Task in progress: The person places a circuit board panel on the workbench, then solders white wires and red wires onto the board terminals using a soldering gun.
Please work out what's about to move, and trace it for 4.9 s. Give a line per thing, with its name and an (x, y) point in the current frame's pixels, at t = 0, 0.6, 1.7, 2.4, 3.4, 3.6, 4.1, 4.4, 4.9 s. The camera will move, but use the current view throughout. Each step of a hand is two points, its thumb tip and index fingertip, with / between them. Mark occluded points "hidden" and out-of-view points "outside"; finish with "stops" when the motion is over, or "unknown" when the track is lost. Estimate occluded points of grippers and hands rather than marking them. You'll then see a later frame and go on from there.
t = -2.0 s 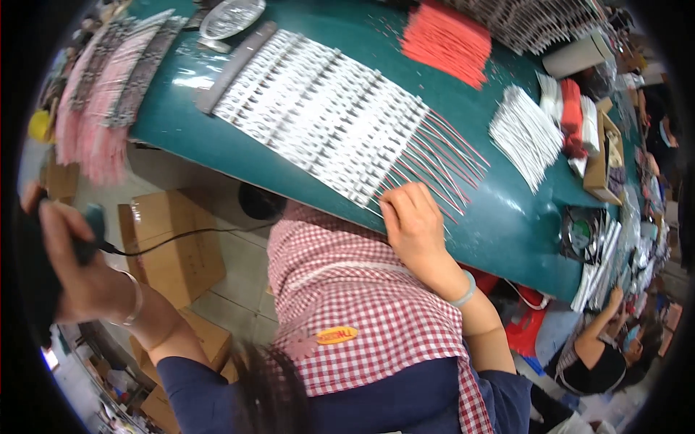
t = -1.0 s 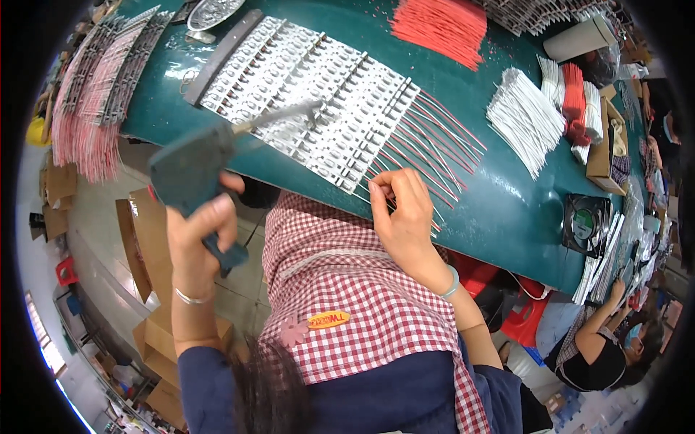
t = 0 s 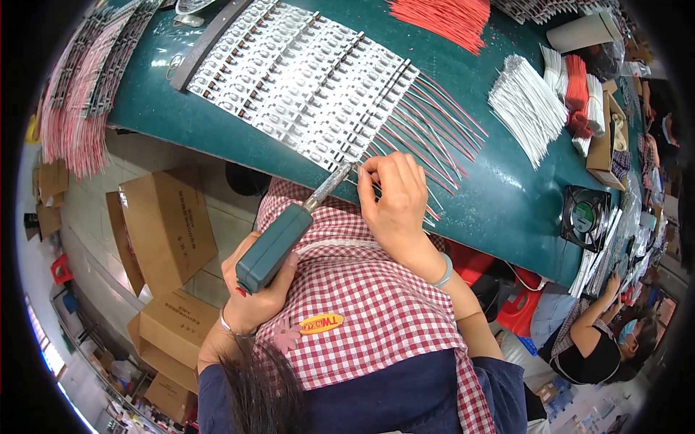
dark green soldering gun: (281, 237) (263, 234) (250, 236) (265, 250) (259, 249) (241, 235) (219, 197) (225, 187) (217, 182)
single white wire: (378, 192) (380, 192) (393, 208) stops
single red wire: hidden hidden hidden (381, 194) (376, 192) (381, 197) (393, 211) stops
small bunch of white wires: hidden hidden hidden hidden hidden hidden (519, 124) (517, 121) (523, 108)
left hand: (292, 258)/(285, 247) (287, 255)/(276, 234) (275, 253)/(263, 232) (287, 269)/(277, 254) (285, 267)/(275, 251) (267, 251)/(255, 232) (248, 218)/(236, 195) (258, 210)/(238, 183) (253, 207)/(233, 180)
right hand: (365, 172)/(369, 172) (367, 171)/(371, 172) (421, 13)/(427, 10) (364, 178)/(369, 178) (364, 178)/(367, 178) (363, 180)/(365, 177) (504, 128)/(510, 119) (505, 121)/(508, 117) (522, 121)/(519, 108)

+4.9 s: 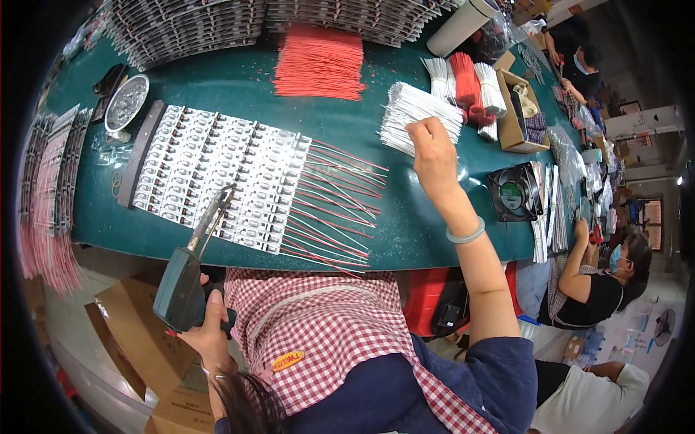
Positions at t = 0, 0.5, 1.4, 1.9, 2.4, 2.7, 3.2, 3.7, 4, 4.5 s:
dark green soldering gun: (181, 280) (182, 278) (221, 214) (230, 207) (227, 208) (233, 209) (169, 228) (159, 194) (178, 222) (214, 229)
small bunch of white wires: (415, 128) (375, 162) (333, 135) (332, 136) (332, 136) (332, 135) (320, 144) (306, 142) (336, 138) (331, 142)
left hand: (215, 293)/(193, 275) (216, 289)/(190, 268) (240, 236)/(226, 217) (246, 226)/(236, 219) (243, 225)/(233, 217) (246, 226)/(237, 218) (202, 235)/(197, 227) (201, 216)/(192, 218) (216, 242)/(198, 221) (236, 246)/(221, 231)
right hand: (418, 140)/(410, 130) (384, 145)/(381, 145) (298, 156)/(283, 136) (293, 161)/(281, 138) unknown

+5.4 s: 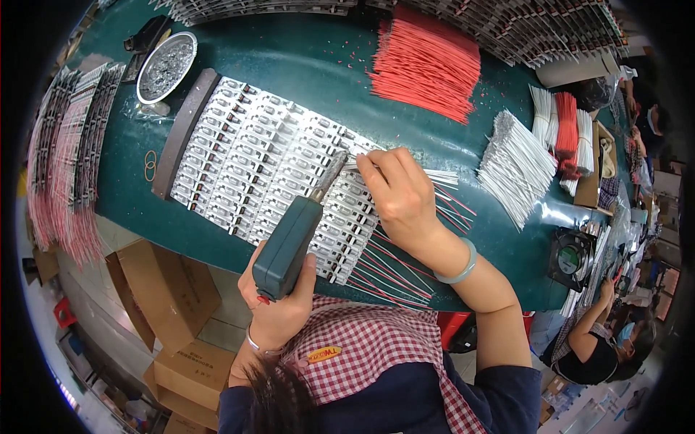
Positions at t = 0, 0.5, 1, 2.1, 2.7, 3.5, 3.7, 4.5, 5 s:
dark green soldering gun: (293, 237) (278, 243) (296, 236) (283, 248) (291, 247) (278, 258) (282, 259) (288, 256) (274, 266)
small bunch of white wires: (430, 175) (429, 174) (429, 174) (426, 179) (426, 181) (423, 189) stops
left hand: (309, 258)/(298, 245) (304, 260)/(289, 250) (311, 257)/(299, 246) (305, 265)/(289, 249) (307, 266)/(296, 255) (299, 274)/(285, 261) (300, 276)/(288, 265) (301, 276)/(292, 268) (295, 283)/(281, 268)
right hand: (372, 185)/(365, 157) (372, 184)/(366, 157) (373, 180)/(363, 156) (369, 188)/(363, 164) (368, 190)/(361, 165) (366, 196)/(354, 173) stops

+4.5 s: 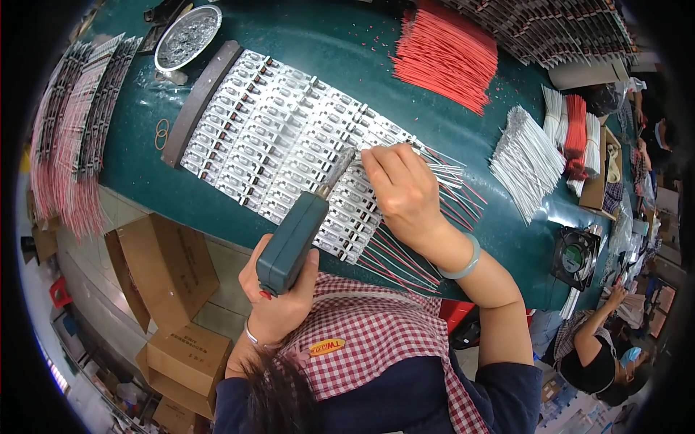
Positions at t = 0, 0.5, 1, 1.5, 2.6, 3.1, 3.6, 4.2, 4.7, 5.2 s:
dark green soldering gun: (299, 232) (284, 243) (288, 246) (290, 244) (285, 256) (281, 261) (275, 264) (285, 264) (273, 269) (278, 274)
small bunch of white wires: (434, 169) (435, 170) (434, 180) (434, 181) (430, 187) (429, 189) (427, 193) (423, 197) (423, 198) (418, 206)
left hand: (311, 255)/(301, 244) (304, 262)/(290, 245) (305, 263)/(293, 250) (305, 265)/(295, 257) (301, 274)/(292, 262) (300, 275)/(290, 265) (294, 276)/(285, 264) (297, 282)/(291, 269) (292, 284)/(283, 272) (293, 289)/(284, 276)
right hand: (376, 178)/(368, 152) (376, 180)/(372, 154) (377, 189)/(367, 162) (376, 189)/(365, 163) (372, 197)/(360, 171) (368, 200)/(361, 172) (369, 205)/(358, 178) (365, 206)/(353, 182) (365, 206)/(354, 182) (361, 214)/(348, 190)

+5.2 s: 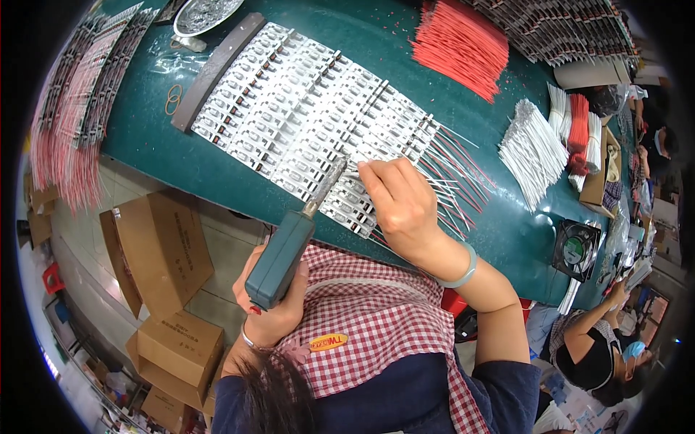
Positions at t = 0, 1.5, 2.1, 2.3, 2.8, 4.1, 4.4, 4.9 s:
dark green soldering gun: (285, 250) (284, 256) (272, 262) (270, 263) (278, 263) (270, 270) (276, 268) (269, 271)
small bunch of white wires: (432, 183) (428, 194) (429, 199) (431, 202) (426, 209) (424, 225) stops
left hand: (299, 267)/(291, 252) (297, 272)/(289, 260) (293, 275)/(283, 262) (290, 276)/(280, 262) (292, 279)/(283, 265) (287, 284)/(277, 272) stops
right hand: (375, 190)/(364, 164) (369, 199)/(361, 170) (367, 198)/(360, 168) (368, 204)/(360, 175) (362, 206)/(354, 177) (358, 212)/(349, 188) stops

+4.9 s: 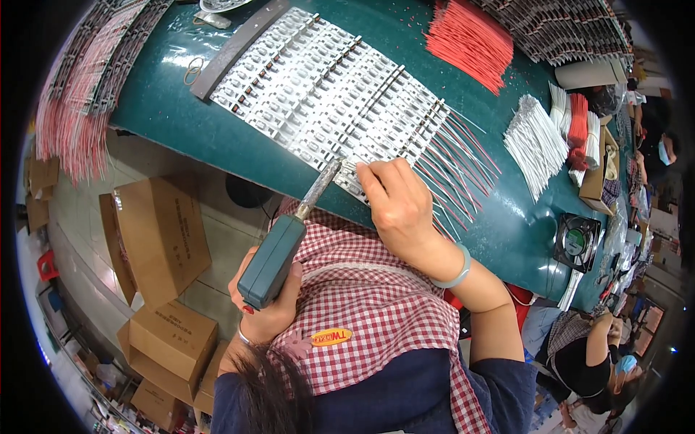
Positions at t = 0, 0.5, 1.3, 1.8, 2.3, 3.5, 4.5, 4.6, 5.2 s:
dark green soldering gun: (277, 252) (275, 256) (270, 258) (266, 261) (273, 262) (224, 183) hidden hidden hidden
small bunch of white wires: (435, 205) (431, 206) (430, 205) (374, 194) (371, 193) hidden hidden hidden hidden
left hand: (294, 268)/(285, 254) (291, 270)/(282, 257) (289, 272)/(280, 261) (285, 274)/(276, 260) (286, 275)/(278, 263) (260, 220)/(248, 183) (334, 111)/(325, 98) (342, 104)/(333, 90) (266, 96)/(259, 84)
right hand: (369, 190)/(364, 165) (363, 197)/(356, 175) (363, 198)/(356, 175) (361, 199)/(352, 180) (359, 201)/(351, 180) (481, 165)/(480, 157) (412, 49)/(417, 51) (410, 45)/(415, 46) (413, 41)/(416, 45)

